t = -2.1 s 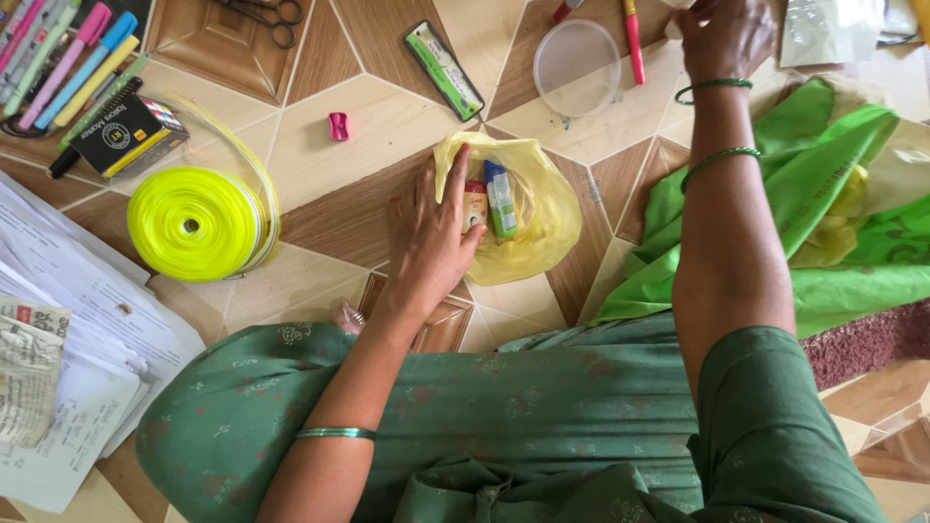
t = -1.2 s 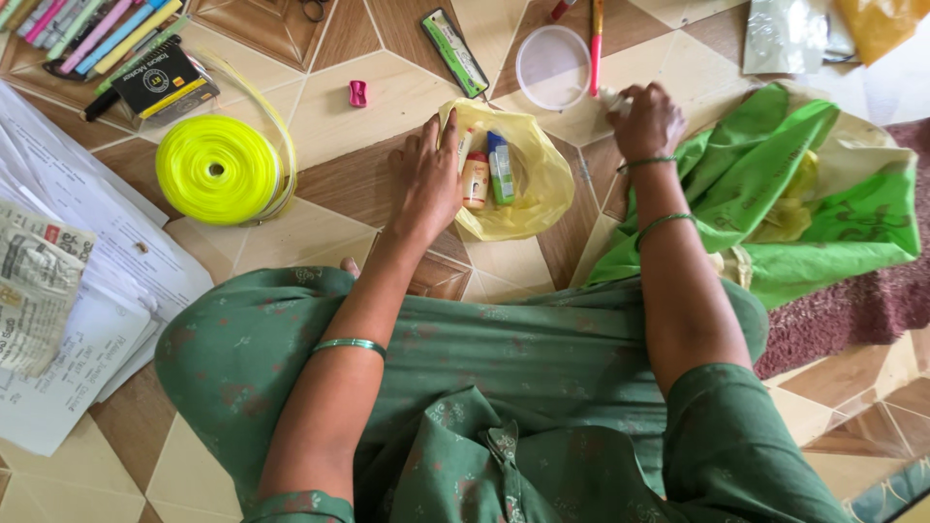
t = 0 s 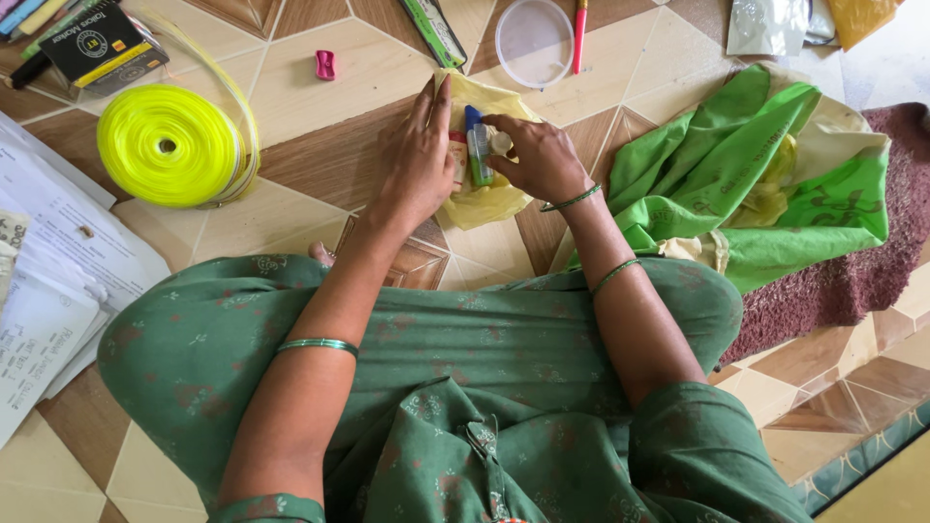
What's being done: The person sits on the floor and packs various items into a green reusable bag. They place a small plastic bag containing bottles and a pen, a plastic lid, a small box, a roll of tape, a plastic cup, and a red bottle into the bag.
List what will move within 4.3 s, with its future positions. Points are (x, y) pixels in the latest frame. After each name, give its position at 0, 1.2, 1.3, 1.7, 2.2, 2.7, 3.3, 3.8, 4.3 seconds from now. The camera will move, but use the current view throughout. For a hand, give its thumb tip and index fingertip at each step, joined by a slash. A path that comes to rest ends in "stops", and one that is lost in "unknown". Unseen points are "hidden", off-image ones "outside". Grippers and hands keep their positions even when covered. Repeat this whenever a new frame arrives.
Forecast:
yellow plastic bag: (484, 157) (498, 149) (496, 145) (495, 150) (475, 160) (474, 164) (497, 163) (505, 153) (500, 156)
small red bottle with white cap: hidden outside outside (561, 83) (493, 135) (452, 127) stops
left hand: (449, 149)/(445, 70) (461, 142)/(464, 91) (458, 143)/(462, 92) (424, 141)/(440, 74) (442, 156)/(446, 75) (428, 162)/(435, 83) (454, 155)/(438, 82) (462, 142)/(445, 70) (454, 142)/(450, 85)
right hand: (490, 159)/(487, 122) outside outside (569, 79)/(566, 73) (488, 156)/(486, 129) (481, 148)/(474, 126) (551, 99)/(549, 81) (624, 16)/outside unknown

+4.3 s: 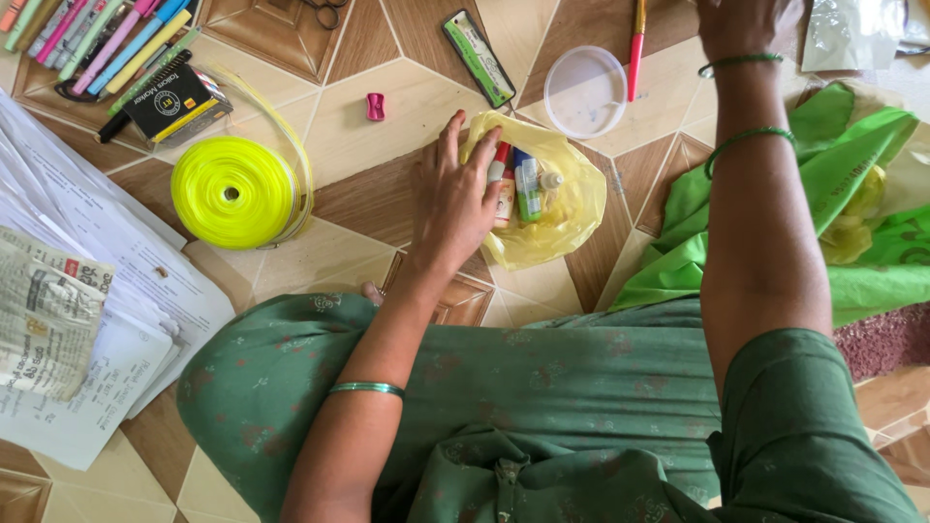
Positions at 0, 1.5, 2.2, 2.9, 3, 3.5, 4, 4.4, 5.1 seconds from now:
yellow plastic bag: (543, 196) (525, 179) (518, 179) (530, 190) (529, 187) (535, 191) (534, 191) stops
green glue bottle with blue cap: hidden (471, 203) (469, 166) (470, 146) stops
round clear plastic lid: (586, 92) (586, 92) (586, 92) (586, 92) (590, 115) (609, 98) (581, 113) stops
pink and yellow paintbrush: (636, 44) (636, 44) (636, 44) (636, 44) (636, 44) (636, 44) (636, 44) (644, 85) (669, 116)
left hand: (496, 184)/(493, 127) (449, 181)/(460, 118) (464, 198)/(467, 154) (483, 204)/(482, 149) stops

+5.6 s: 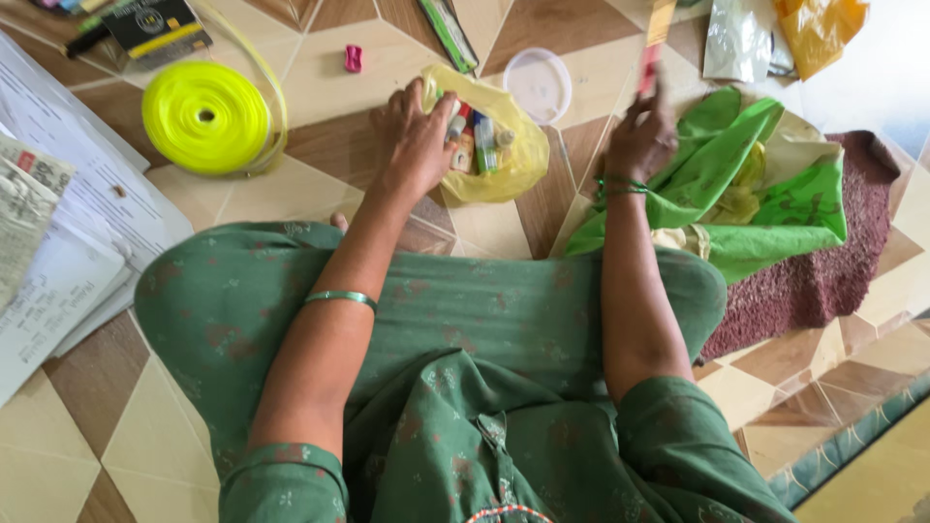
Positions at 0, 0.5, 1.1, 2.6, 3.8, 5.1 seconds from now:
yellow plastic bag: (491, 139) (492, 140) (496, 142) (476, 138) (486, 115) (502, 119)
pink and yellow paintbrush: (654, 44) (611, 102) (657, 58) (463, 143) (485, 124) (485, 124)
left hand: (455, 150)/(451, 99) (455, 147)/(450, 92) (458, 144)/(450, 87) (423, 90)/(428, 71) (407, 80)/(413, 70) (415, 56)/(419, 61)
right hand: (633, 111)/(646, 90) (593, 143)/(604, 129) (644, 104)/(653, 93) (499, 160)/(489, 141) (560, 147)/(556, 139) (582, 122)/(596, 112)

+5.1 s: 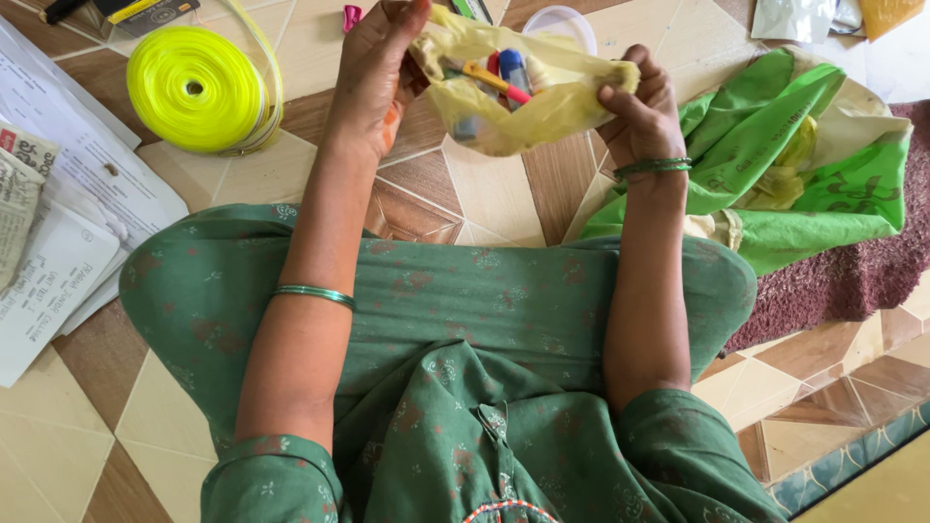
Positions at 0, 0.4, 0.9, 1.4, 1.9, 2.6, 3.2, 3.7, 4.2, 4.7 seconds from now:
yellow plastic bag: (516, 87) (524, 99) (506, 113) (501, 111) (484, 118) (492, 164) (487, 154) (482, 145) (487, 152) (480, 146)
left hand: (418, 10)/(423, 16) (489, 108)/(474, 68) (443, 59)/(445, 23) (454, 159)/(421, 135) (452, 88)/(453, 67) (510, 154)/(497, 53) (495, 131)/(495, 45) (471, 114)/(461, 66) (480, 109)/(474, 100) (475, 99)/(485, 118)
right hand: (606, 92)/(623, 81) (596, 89)/(608, 84) (613, 86)/(610, 68) (604, 53)/(605, 54) (538, 124)/(543, 118) (517, 113)/(531, 110) (502, 142)/(503, 71) (499, 124)/(503, 67) (494, 111)/(498, 101) (498, 122)/(509, 100)

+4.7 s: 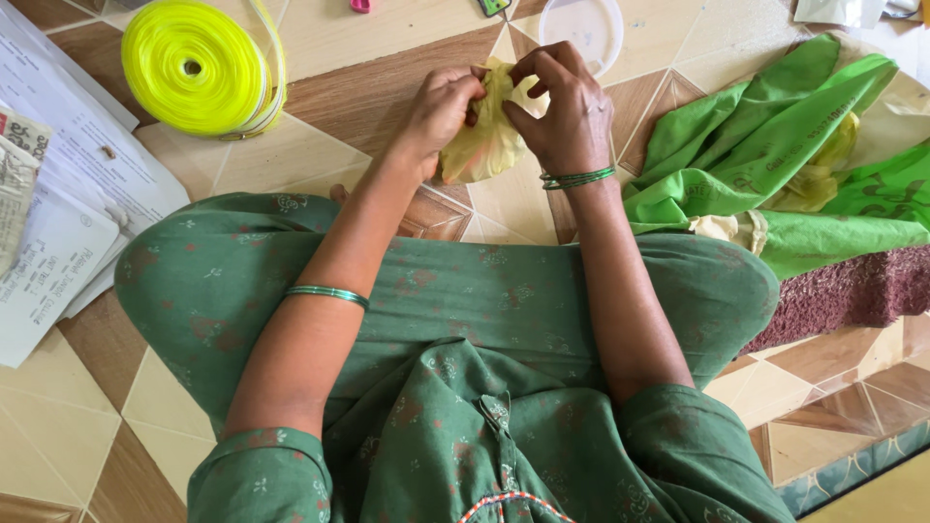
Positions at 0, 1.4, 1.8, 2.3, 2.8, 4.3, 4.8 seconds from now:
yellow plastic bag: (487, 131) (487, 99) (514, 124) (514, 124) (524, 110) (880, 166) (788, 165)
green reusable bag: (792, 157) (792, 157) (792, 157) (792, 157) (792, 157) (803, 183) (782, 163)
left hand: (483, 79)/(493, 99) (548, 138)/(508, 47) (633, 266)/(650, 236) (654, 291)/(603, 206) (608, 211)/(561, 168) (891, 70)/(880, 59) (798, 61)/(779, 55)
right hand: (507, 105)/(518, 81) (605, 49)/(614, 44) (760, 45)/(739, 22) outside (524, 132)/(517, 80) (900, 157)/(909, 147) (753, 244)/(785, 208)

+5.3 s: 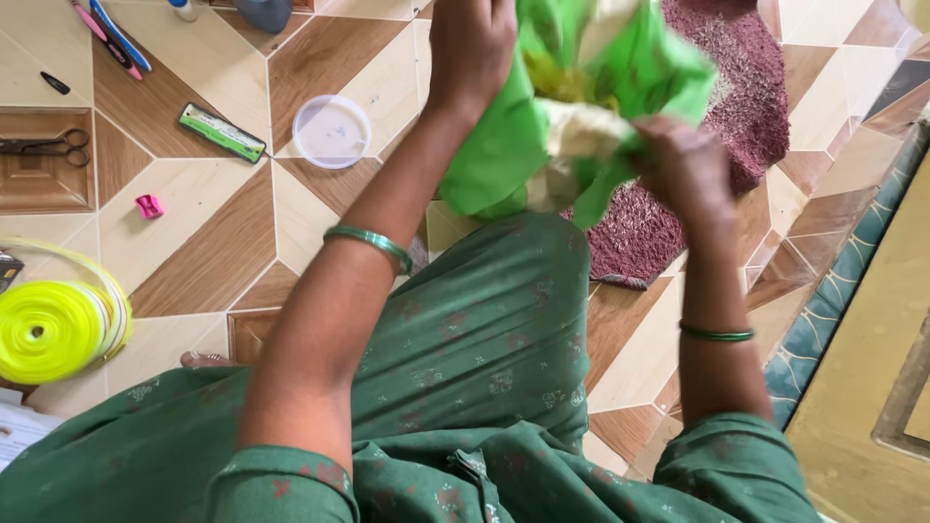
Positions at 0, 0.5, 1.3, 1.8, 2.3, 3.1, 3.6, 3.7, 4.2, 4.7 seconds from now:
green reusable bag: (574, 102) (566, 115) (532, 126) stops
pink pencil sharpener: (150, 206) (150, 206) (150, 206) (150, 206) (150, 206) hidden hidden hidden (193, 212) (201, 210)
left hand: outside/(493, 9) (511, 163)/(522, 120) (347, 315)/(343, 274) (262, 262)/(245, 234) (198, 242)/(132, 217) (193, 230)/(186, 229) (211, 224)/(204, 218) (218, 225)/(201, 216) (242, 225)/(207, 202) (268, 230)/(233, 201)
right hand: (624, 150)/(633, 129) (560, 217)/(547, 195) (460, 162)/(452, 108) (314, 198)/(304, 186) (276, 225)/(270, 210) (264, 258)/(255, 247) (267, 251)/(257, 243) (270, 233)/(259, 222) (316, 181)/(308, 150) (316, 199)/(303, 167)

